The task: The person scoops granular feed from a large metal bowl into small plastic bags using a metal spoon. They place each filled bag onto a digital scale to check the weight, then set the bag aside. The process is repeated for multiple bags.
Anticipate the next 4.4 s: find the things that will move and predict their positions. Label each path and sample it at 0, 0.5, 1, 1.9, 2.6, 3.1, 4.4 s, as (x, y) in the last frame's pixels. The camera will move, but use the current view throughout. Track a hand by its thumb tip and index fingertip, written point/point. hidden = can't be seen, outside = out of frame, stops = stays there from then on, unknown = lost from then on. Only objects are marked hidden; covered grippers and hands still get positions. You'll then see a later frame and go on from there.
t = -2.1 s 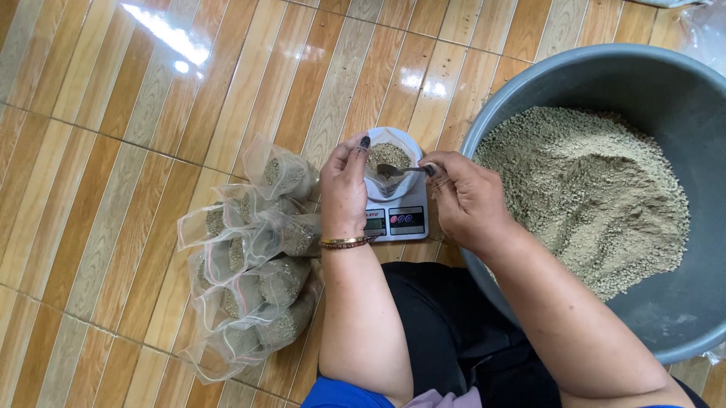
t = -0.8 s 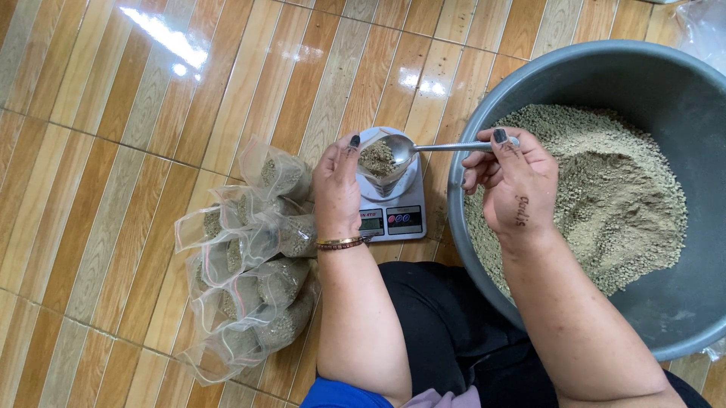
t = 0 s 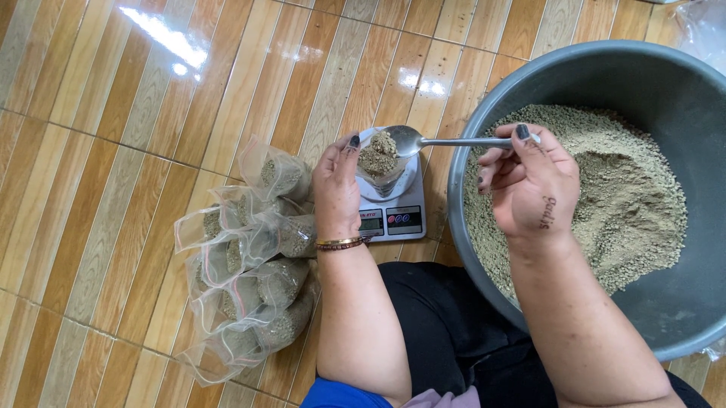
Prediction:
metal spoon: (445, 142) (613, 182) (604, 254) (505, 244) (580, 262) (610, 262) (627, 255)
small clear plastic bag: (382, 169) (381, 164) (398, 168) (208, 176) (241, 146) (249, 156) (264, 174)
left hand: (358, 140)/(359, 132) (356, 145)/(342, 130) (371, 168)/(362, 177) (192, 215)/(185, 228) (214, 158)/(204, 151) (214, 164)/(204, 170) (255, 160)/(222, 138)
right hand: (523, 133)/(506, 133) (725, 218)/(701, 206) (638, 288)/(636, 271) (543, 275)/(537, 257) (630, 300)/(621, 286) (663, 304)/(656, 288) (667, 298)/(663, 280)

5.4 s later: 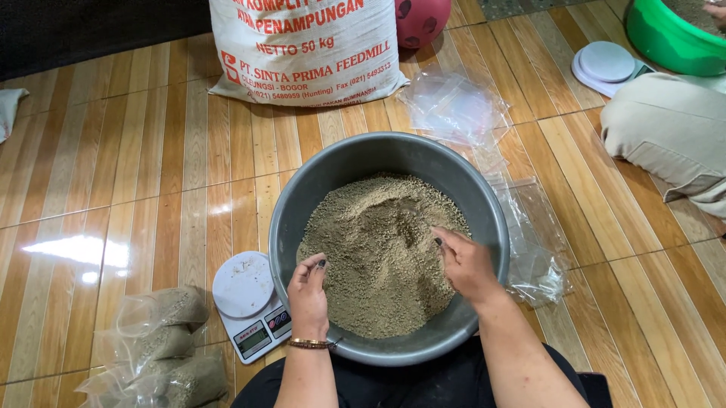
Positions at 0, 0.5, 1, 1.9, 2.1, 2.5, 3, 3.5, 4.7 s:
metal spoon: (433, 235) (426, 245) (437, 251) (449, 247) stops
small clear plastic bag: hidden hidden hidden (526, 228) (525, 231) (551, 188) (331, 262) (384, 264) (356, 275)
left hand: (324, 264)/(323, 254) (331, 265)/(333, 257) (334, 265)/(336, 258) (334, 270)/(340, 263) (334, 272)/(341, 264) (349, 276)/(353, 267) (346, 283)/(346, 246) (374, 298)/(387, 278) (377, 285)/(369, 289)
right hand: (441, 251)/(423, 233) (439, 261)/(419, 245) (449, 265)/(430, 251) (507, 260)/(511, 259) (510, 259)/(502, 263) (531, 223)/(537, 224) (362, 342)/(365, 336) (394, 269)/(392, 274) (377, 295)/(368, 291)

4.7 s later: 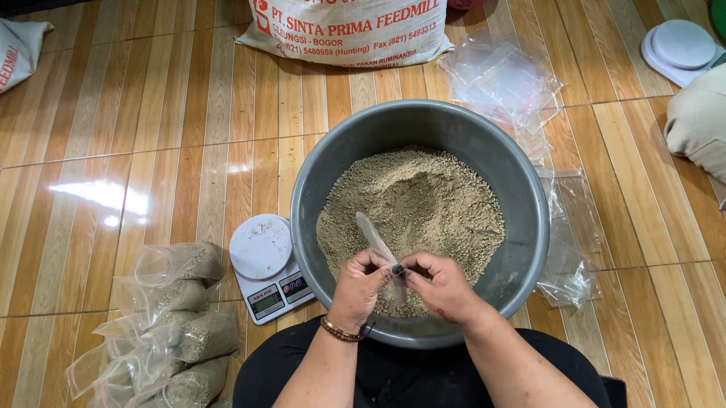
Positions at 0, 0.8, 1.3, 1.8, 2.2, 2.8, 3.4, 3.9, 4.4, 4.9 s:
metal spoon: (483, 232) (483, 232) (483, 232) (483, 232) (483, 232) (483, 232) (483, 232) (483, 232) (466, 233) (451, 234)
small clear plastic bag: (382, 252) (384, 251) (377, 250) (381, 249) (387, 247) (386, 255) (393, 253) (382, 245) (364, 237) (362, 234)
left hand: (403, 265)/(394, 267) (354, 306)/(341, 230) unknown
right hand: (403, 274)/(394, 269) (407, 265)/(399, 259) (404, 260)/(398, 251) (405, 262)/(399, 258) (407, 260)/(404, 258) (407, 269)/(402, 270) (421, 262)/(413, 260) (416, 267)/(411, 268) (486, 249)/(483, 246) (477, 253)/(467, 248)

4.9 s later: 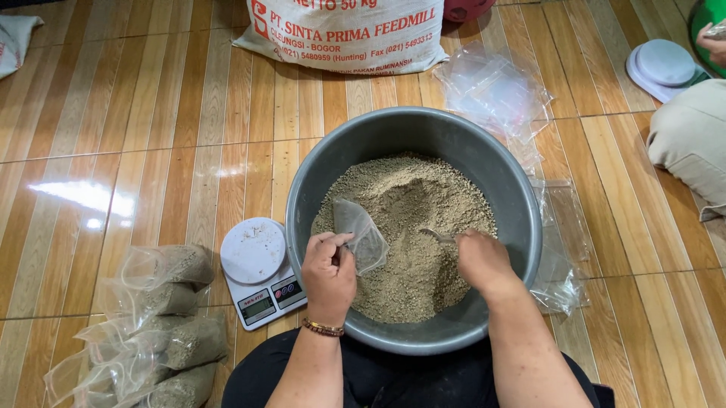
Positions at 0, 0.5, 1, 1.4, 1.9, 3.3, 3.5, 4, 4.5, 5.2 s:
metal spoon: (445, 237) (432, 258) (423, 251) (418, 258) (415, 277) (420, 244) (458, 232) (435, 258) (419, 274) (448, 251)
small clear plastic bag: (358, 235) (365, 233) (354, 230) (354, 229) (360, 227) (385, 239) (373, 237) (372, 245) (373, 240) (377, 238)
left hand: (340, 247)/(351, 236) (347, 247)/(357, 233) (328, 241)/(337, 223) (336, 238)/(335, 222) (343, 235)/(346, 223) (371, 254)/(376, 243) (355, 244)/(356, 235) (348, 249)/(354, 240) (352, 244)/(357, 233) (377, 255)/(384, 243)
right hand: (469, 256)/(460, 251) (456, 271)/(442, 272) (446, 263)/(438, 257) (444, 269)/(431, 266) (431, 277)/(424, 277) (459, 257)/(438, 248) (518, 248)/(493, 233) (459, 263)/(457, 265) (433, 281)/(433, 280) (475, 264)/(476, 261)

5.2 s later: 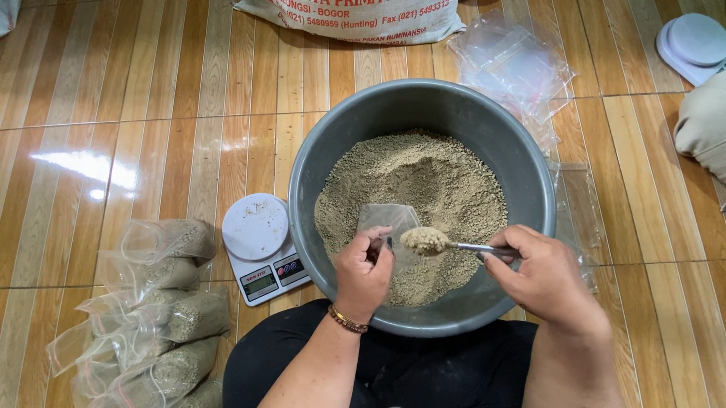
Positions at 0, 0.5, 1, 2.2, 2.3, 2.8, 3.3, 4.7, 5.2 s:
metal spoon: (465, 246) (464, 219) (447, 254) (459, 255) (457, 245) (469, 206) (431, 254) (443, 235) (500, 217)
small clear plastic bag: (386, 227) (392, 233) (382, 231) (394, 229) (391, 231) (369, 226) (357, 223) (396, 233) (388, 230)
left hand: (385, 244)/(392, 232) (371, 238)/(373, 219) (360, 238)/(362, 214) (385, 246)/(392, 230) (386, 248)/(395, 230) (349, 230)/(349, 214) (341, 224)/(332, 202) (390, 248)/(392, 221) (367, 239)/(367, 208)
right hand: (489, 257)/(490, 254) (499, 230)/(492, 228) (473, 263)/(458, 260) (501, 261)/(488, 254) (496, 254)/(484, 247) (499, 223)/(498, 217) (457, 259)/(436, 252) (486, 248)/(466, 239) (542, 214)/(555, 204)

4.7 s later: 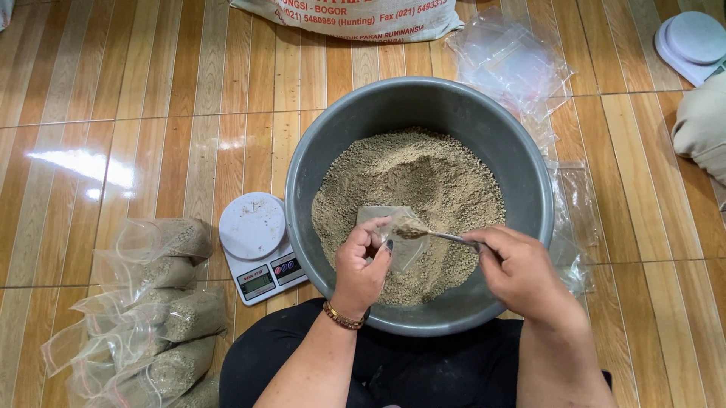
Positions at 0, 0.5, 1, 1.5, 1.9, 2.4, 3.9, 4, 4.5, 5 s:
metal spoon: (440, 235) (497, 216) (443, 239) (437, 256) (444, 248) (475, 229) (429, 253) (432, 250) (458, 242) (429, 222)
small clear plastic bag: (392, 232) (385, 229) (391, 237) (381, 232) (382, 231) (390, 232) (360, 224) (362, 224) (374, 225) (386, 230)
left hand: (386, 248)/(389, 221) (364, 239)/(363, 208) (369, 246)/(368, 213) (360, 240)/(359, 210) (363, 240)/(361, 209) (373, 243)/(373, 214) (337, 225)/(324, 200) (339, 226)/(326, 201) (356, 230)/(349, 204) (368, 235)/(363, 207)
right hand: (483, 248)/(462, 238) (539, 213)/(551, 203) (453, 239)/(437, 235) (443, 240)/(431, 246) (463, 220)/(453, 216) (538, 211)/(526, 201) (443, 228)/(430, 231) (445, 224)/(435, 227) (500, 210)/(485, 205) (487, 239)/(470, 233)

